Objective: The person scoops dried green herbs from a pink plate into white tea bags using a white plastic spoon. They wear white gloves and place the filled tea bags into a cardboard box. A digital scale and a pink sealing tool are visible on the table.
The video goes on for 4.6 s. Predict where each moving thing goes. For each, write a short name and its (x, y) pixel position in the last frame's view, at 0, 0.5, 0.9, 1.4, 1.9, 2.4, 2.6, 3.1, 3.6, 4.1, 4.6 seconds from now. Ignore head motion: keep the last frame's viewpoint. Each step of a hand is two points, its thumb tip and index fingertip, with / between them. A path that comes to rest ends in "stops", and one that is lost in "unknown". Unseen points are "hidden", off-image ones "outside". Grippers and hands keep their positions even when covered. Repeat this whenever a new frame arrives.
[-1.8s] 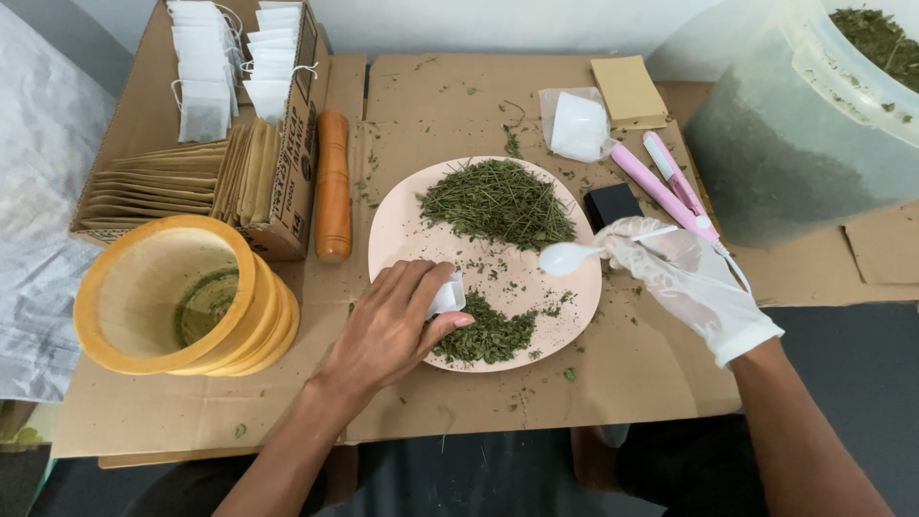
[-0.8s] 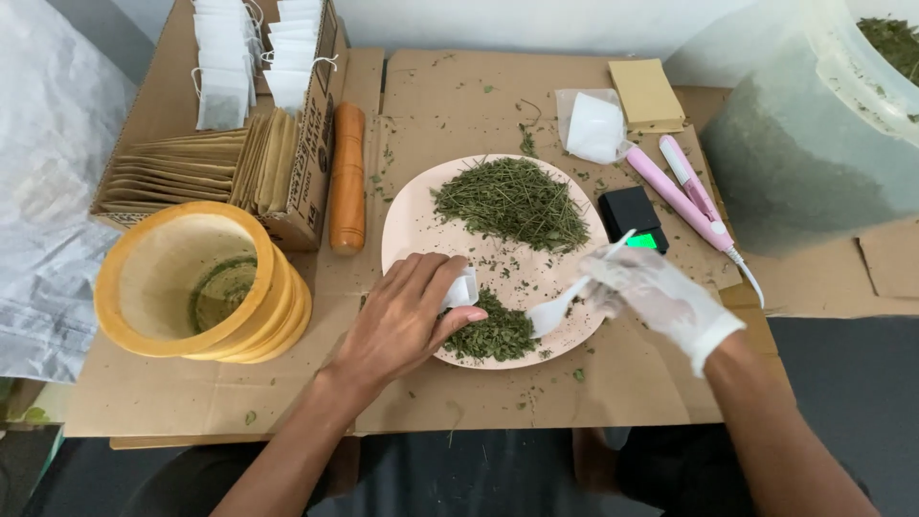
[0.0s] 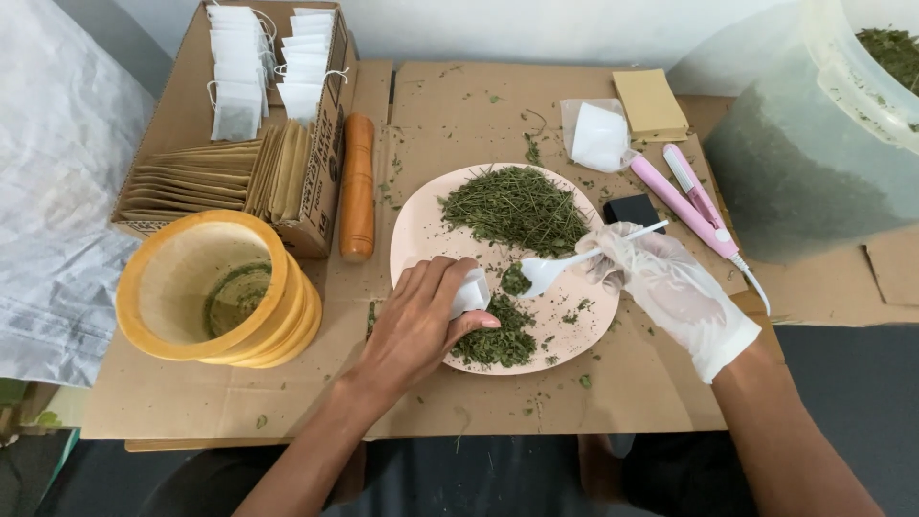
white plastic spoon: (577, 258) (547, 277) (545, 275) (533, 269) (584, 269) (575, 274) (566, 278) (581, 267) (590, 271) (595, 271) (592, 260)
white drawstring tea bag: (471, 293) (488, 299) (492, 286) (485, 277) (472, 279) (477, 283) stops
left hand: (495, 320)/(476, 263) (517, 330)/(500, 272) (509, 314)/(500, 251) (502, 302)/(486, 234) (478, 298)/(468, 244) (482, 305)/(479, 249) stops
right hand: (598, 237)/(584, 240) (568, 255)/(559, 253) (544, 279)/(538, 268) (567, 275)/(563, 255) (606, 258)/(600, 269) (575, 258)/(581, 246) (572, 265)/(576, 253) (597, 246)/(600, 240) (603, 256)/(602, 250) (603, 255)/(608, 251) (603, 247)/(606, 240)

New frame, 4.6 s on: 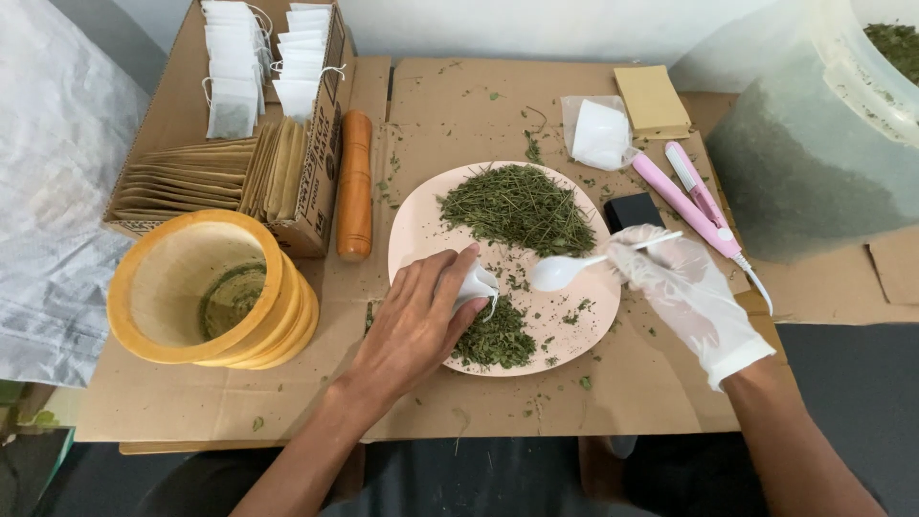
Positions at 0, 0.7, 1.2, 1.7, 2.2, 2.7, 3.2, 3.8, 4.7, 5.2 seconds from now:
white plastic spoon: (592, 260) (574, 267) (574, 287) (568, 299) (573, 276) (568, 265) (532, 293) (590, 299) (556, 284) (573, 278)
right hand: (603, 246)/(605, 239) (585, 256)/(585, 249) (584, 270)/(586, 259) (574, 274)/(572, 280) (590, 253)/(587, 260) (592, 248)/(583, 248) (552, 302)/(546, 295) (604, 263)/(598, 276) (564, 275)/(562, 269) (586, 273)/(590, 258)

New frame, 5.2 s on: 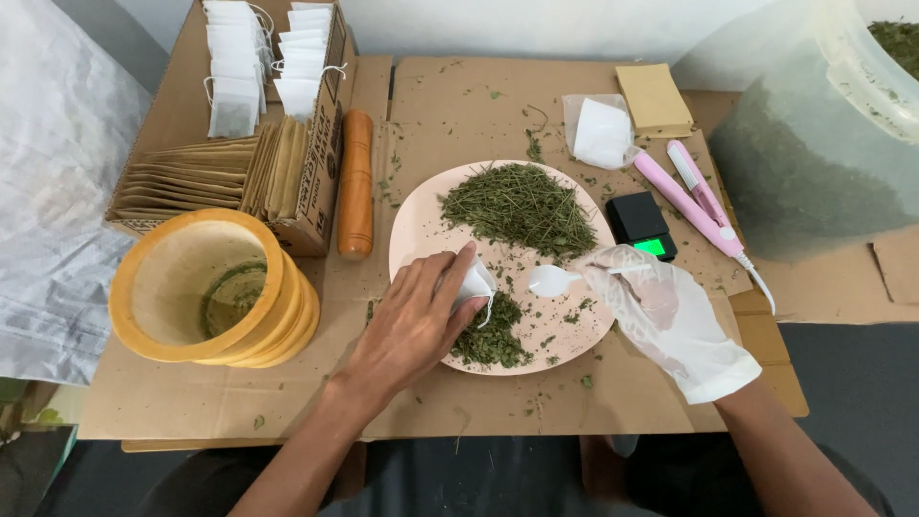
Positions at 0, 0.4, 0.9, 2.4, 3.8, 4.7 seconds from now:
white plastic spoon: (574, 276) (571, 278) (575, 280) (572, 279) (559, 261) (574, 262)
right hand: (587, 271)/(591, 255) (568, 264)/(573, 249) (568, 263)/(569, 252) (590, 257)/(583, 256) (579, 241)/(566, 247) (591, 246)/(585, 251)

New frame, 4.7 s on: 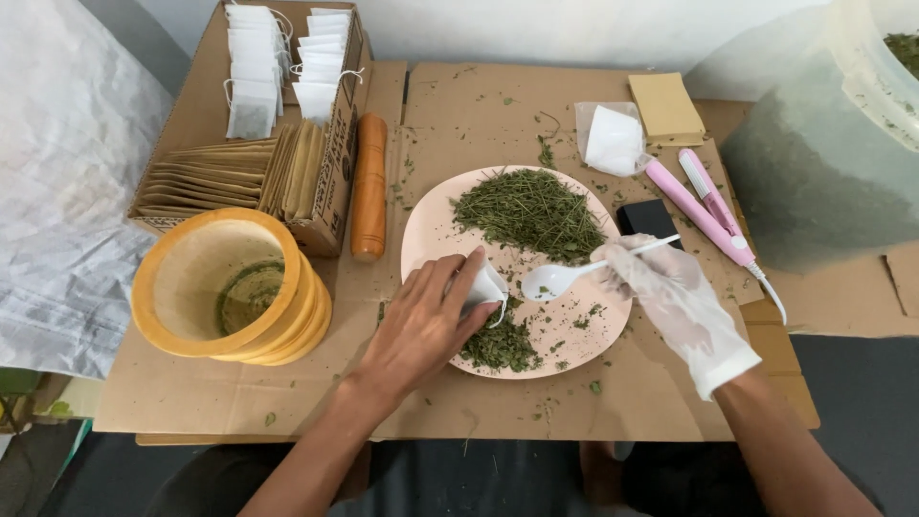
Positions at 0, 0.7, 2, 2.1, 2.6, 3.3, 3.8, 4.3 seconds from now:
white plastic spoon: (586, 269) (568, 289) (586, 257) (592, 275) (552, 295) (588, 259) (539, 287) (590, 258)
right hand: (604, 252)/(597, 257) (589, 269)/(585, 271) (601, 232)/(590, 241) (596, 249)/(592, 253) (561, 267)/(561, 270) (613, 237)/(602, 240) (555, 283)/(539, 291) (622, 240)/(599, 247)

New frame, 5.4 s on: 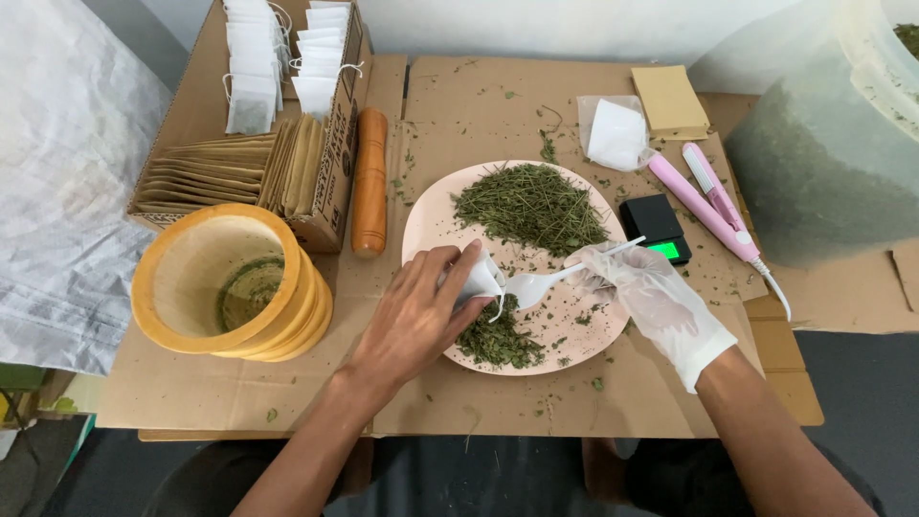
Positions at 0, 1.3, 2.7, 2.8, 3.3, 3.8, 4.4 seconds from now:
white drawstring tea bag: (481, 279) (478, 273) (521, 289) (520, 286) (522, 278) (527, 283) (535, 283)
left hand: (484, 303)/(480, 248) (483, 294)/(475, 241) (500, 290)/(501, 282) (502, 287)/(503, 282) (500, 284)/(497, 280) (511, 293)/(510, 281) (508, 298)/(512, 289)
right hand: (578, 251)/(571, 259) (586, 260)/(587, 253) (552, 268)/(543, 254) (532, 259)/(520, 245) (539, 281)/(528, 266) (532, 284)/(525, 269) (525, 291)/(523, 278)

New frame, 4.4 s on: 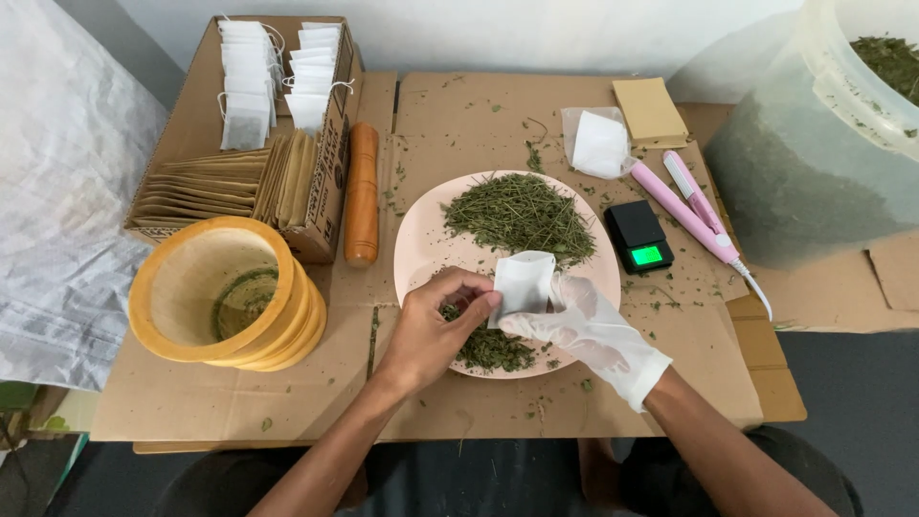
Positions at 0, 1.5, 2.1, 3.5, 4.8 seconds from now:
white drawstring tea bag: (521, 287) (506, 300) (495, 314) (481, 300) (485, 302)
left hand: (495, 303)/(499, 294) (493, 302)/(494, 294) (501, 313)/(506, 305) (486, 296)/(485, 299) (489, 295)/(480, 308)
right hand: (511, 295)/(509, 283) (528, 284)/(527, 264) (518, 292)/(517, 269) (688, 265)/(652, 256) (649, 265)/(636, 263)

